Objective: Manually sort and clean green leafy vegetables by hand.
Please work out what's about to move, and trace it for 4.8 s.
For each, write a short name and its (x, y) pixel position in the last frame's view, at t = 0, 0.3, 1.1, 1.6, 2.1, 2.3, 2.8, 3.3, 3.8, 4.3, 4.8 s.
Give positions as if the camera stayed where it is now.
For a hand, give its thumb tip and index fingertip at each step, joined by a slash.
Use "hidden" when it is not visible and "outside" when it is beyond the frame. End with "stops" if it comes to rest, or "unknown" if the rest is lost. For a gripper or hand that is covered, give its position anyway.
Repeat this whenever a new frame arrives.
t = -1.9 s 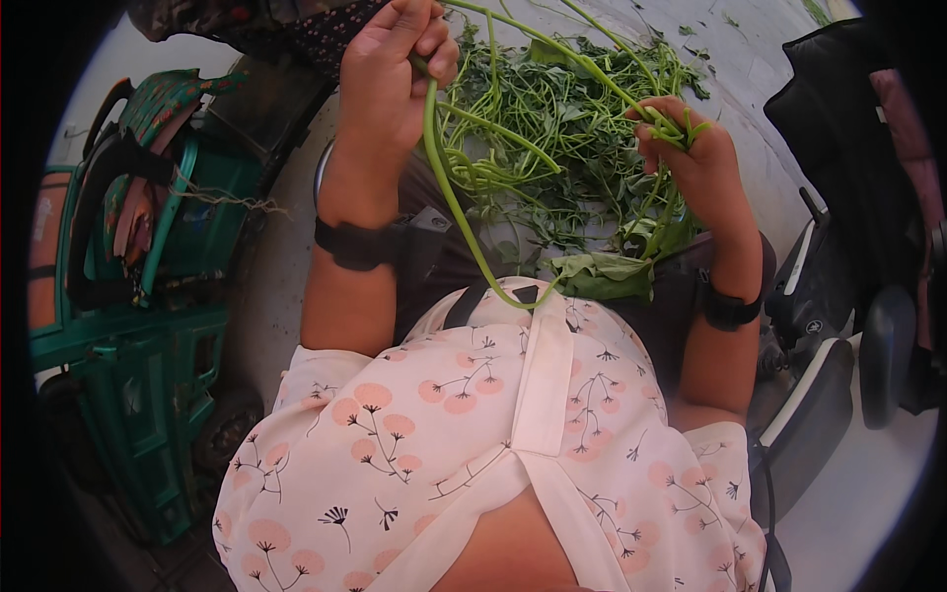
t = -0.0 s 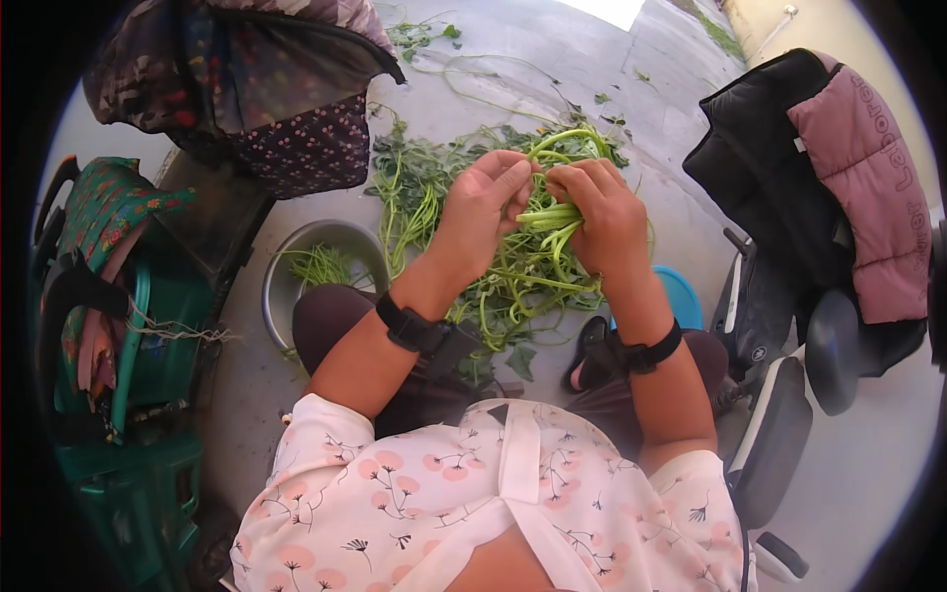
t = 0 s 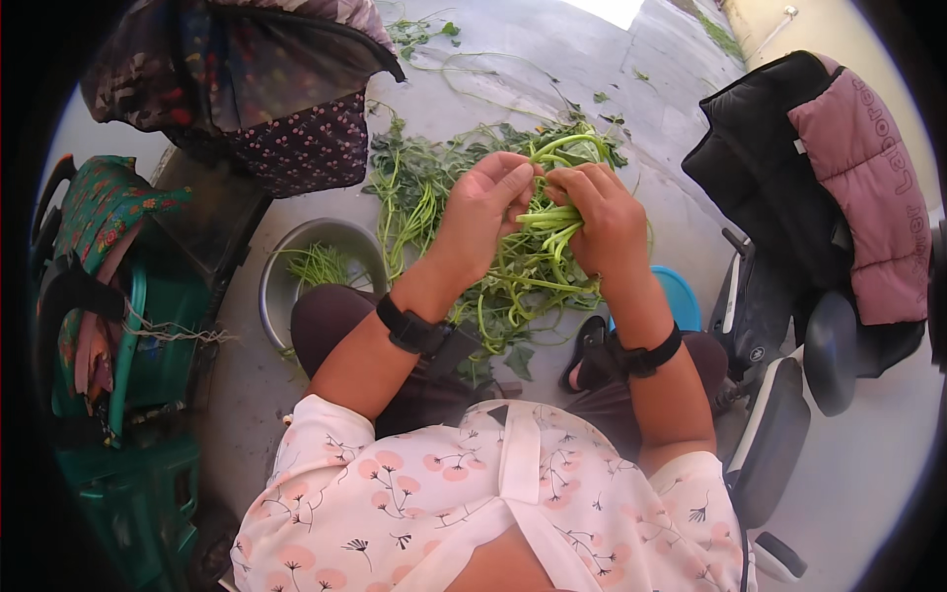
bunch of green leaf stalks: (559, 223) (513, 235) (483, 261) (469, 291) (455, 329) (536, 271) (546, 212) (497, 210) (584, 206) (554, 177) (511, 196)
long leafy green vine: (545, 147) (503, 139) (487, 128) (483, 128) (435, 108) (483, 116) (536, 151) (496, 136) (498, 123) (526, 151) (503, 130)
left hand: (528, 160)/(536, 161) (491, 150)/(499, 155) (468, 147)/(479, 154) (463, 147)/(475, 161) (430, 131)/(444, 141) (460, 141)/(474, 155) (500, 164)/(507, 188) (473, 154)/(484, 158) (463, 147)/(476, 159) (502, 167)/(511, 170) (477, 155)/(489, 170)
right hand: (573, 193)/(560, 166) (532, 211)/(524, 194) (507, 257)/(483, 223) (494, 276)/(480, 246) (484, 303)/(473, 292) (526, 226)/(529, 229) (533, 161)/(540, 152) (504, 191)/(494, 166) (557, 152)/(579, 137) (560, 148)/(549, 114) (510, 154)/(509, 128)

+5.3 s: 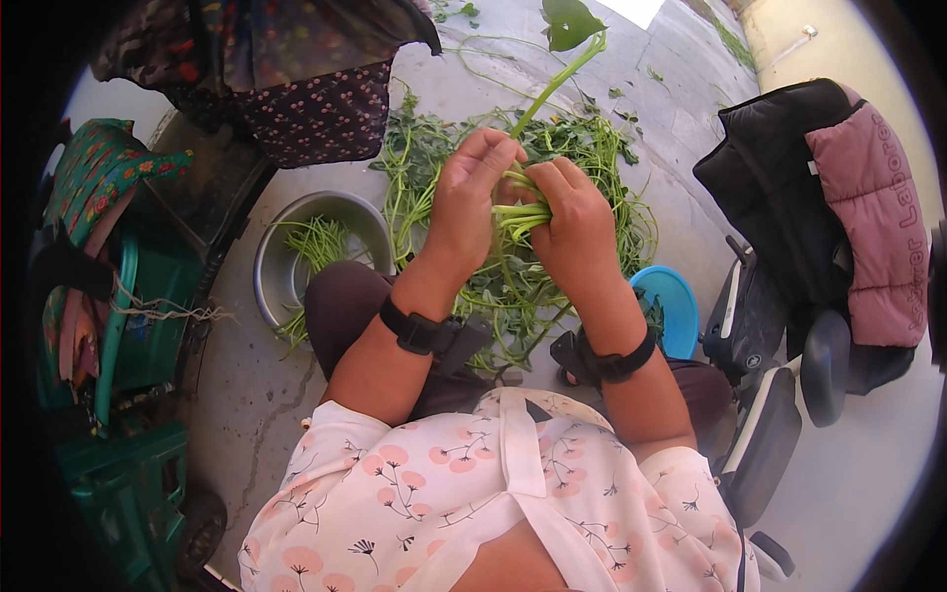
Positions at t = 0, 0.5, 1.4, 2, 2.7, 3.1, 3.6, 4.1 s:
bunch of green leaf stalks: (524, 219) (658, 187) (595, 181) (611, 184) (571, 209) (639, 219) (547, 209) (524, 208)
long leafy green vine: (536, 107) (578, 121) (573, 149) (567, 157) (525, 118) (495, 111) (527, 119) (514, 108)
left hand: (509, 128)/(519, 140) (533, 152)/(549, 169) (538, 158)/(548, 160) (523, 150)/(544, 150) (506, 140)/(517, 152) (489, 131)/(493, 139) (512, 141)/(511, 146) (493, 131)/(509, 143)
right hand: (546, 197)/(535, 167) (643, 140)/(623, 137) (555, 156)/(561, 164) (572, 152)/(563, 149) (536, 163)/(533, 152) (622, 159)/(618, 155) (569, 198)/(546, 156) (544, 201)/(530, 164)

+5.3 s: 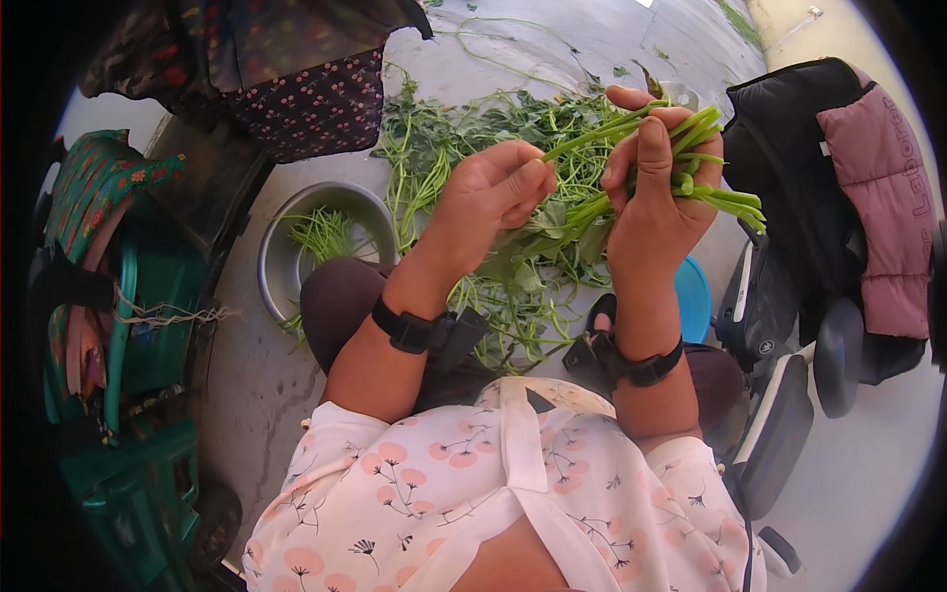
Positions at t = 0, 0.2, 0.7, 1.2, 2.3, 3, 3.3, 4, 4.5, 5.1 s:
bunch of green leaf stalks: (681, 178) (694, 176) (655, 183) (639, 180) (580, 205) (614, 241) (623, 264) (733, 285) (596, 292) (714, 276)
long leafy green vine: (584, 141) (590, 138) (578, 128) (564, 123) (559, 141) (609, 150) (629, 159) (641, 274) (661, 216) (619, 175)
left hand: (543, 152)/(553, 174) (541, 154)/(551, 166) (533, 151)/(541, 153) (540, 152)/(545, 153) (540, 155)/(548, 159) (600, 170)/(605, 150) (619, 177)/(623, 159) (745, 108)/(748, 109) (823, 30)/(825, 43) outside
right hand: (662, 112)/(663, 105) (674, 112)/(684, 99) (645, 120)/(662, 118) (637, 132)/(653, 128) (579, 149)/(594, 153) (614, 187)/(624, 160) (625, 220)/(644, 185) (770, 228)/(755, 221) (588, 298)/(582, 264) (695, 264)/(698, 232)

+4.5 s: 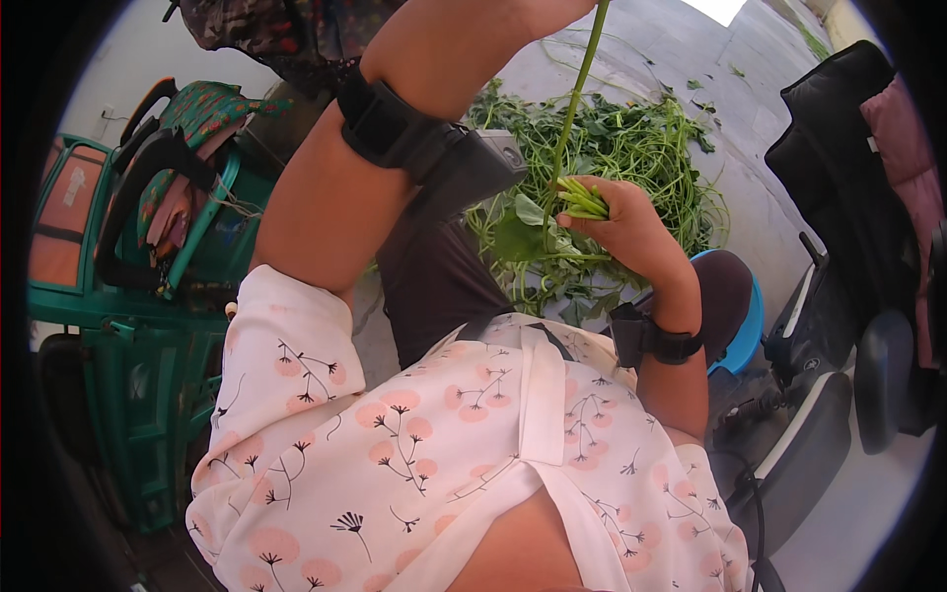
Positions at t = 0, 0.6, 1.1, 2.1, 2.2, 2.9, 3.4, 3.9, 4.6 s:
bunch of green leaf stalks: (582, 203) (696, 191) (623, 183) (737, 134) (721, 132) (768, 173) (716, 149) (797, 178) (777, 143)
long leafy green vine: (577, 89) (584, 94) (669, 62) hidden hidden hidden hidden hidden hidden
branching leafy green vine: hidden hidden hidden (690, 121) (675, 119) (603, 95) (682, 106) (771, 63) (782, 94)
left hand: outside outside outside (662, 183)/(669, 161) (666, 187)/(671, 170) (577, 27)/(572, 29) (639, 38)/(629, 45) (542, 18)/(534, 22) (469, 4)/(478, 9)
right hand: (570, 203)/(570, 178) (670, 174)/(673, 148) (592, 171)/(594, 152) (724, 52)/(699, 61) (693, 54)/(672, 66) (764, 120)/(751, 118) (700, 87)/(671, 71) (859, 125)/(842, 101) (829, 77)/(810, 60)

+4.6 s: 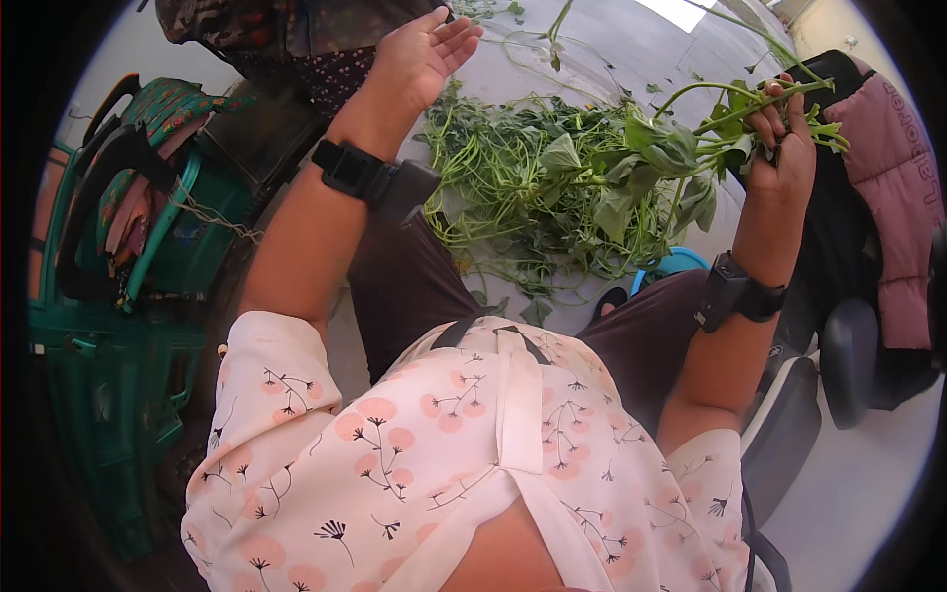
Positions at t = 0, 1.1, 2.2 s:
bunch of green leaf stalks: (747, 148) (721, 109) (737, 123)
branching leafy green vine: (755, 104) (640, 34) (642, 70)
left hand: (452, 2)/(459, 8) (576, 51)/(583, 56) (649, 25)/(647, 37)
right hand: (803, 90)/(785, 74) (710, 39)/(695, 39) (735, 78)/(713, 65)

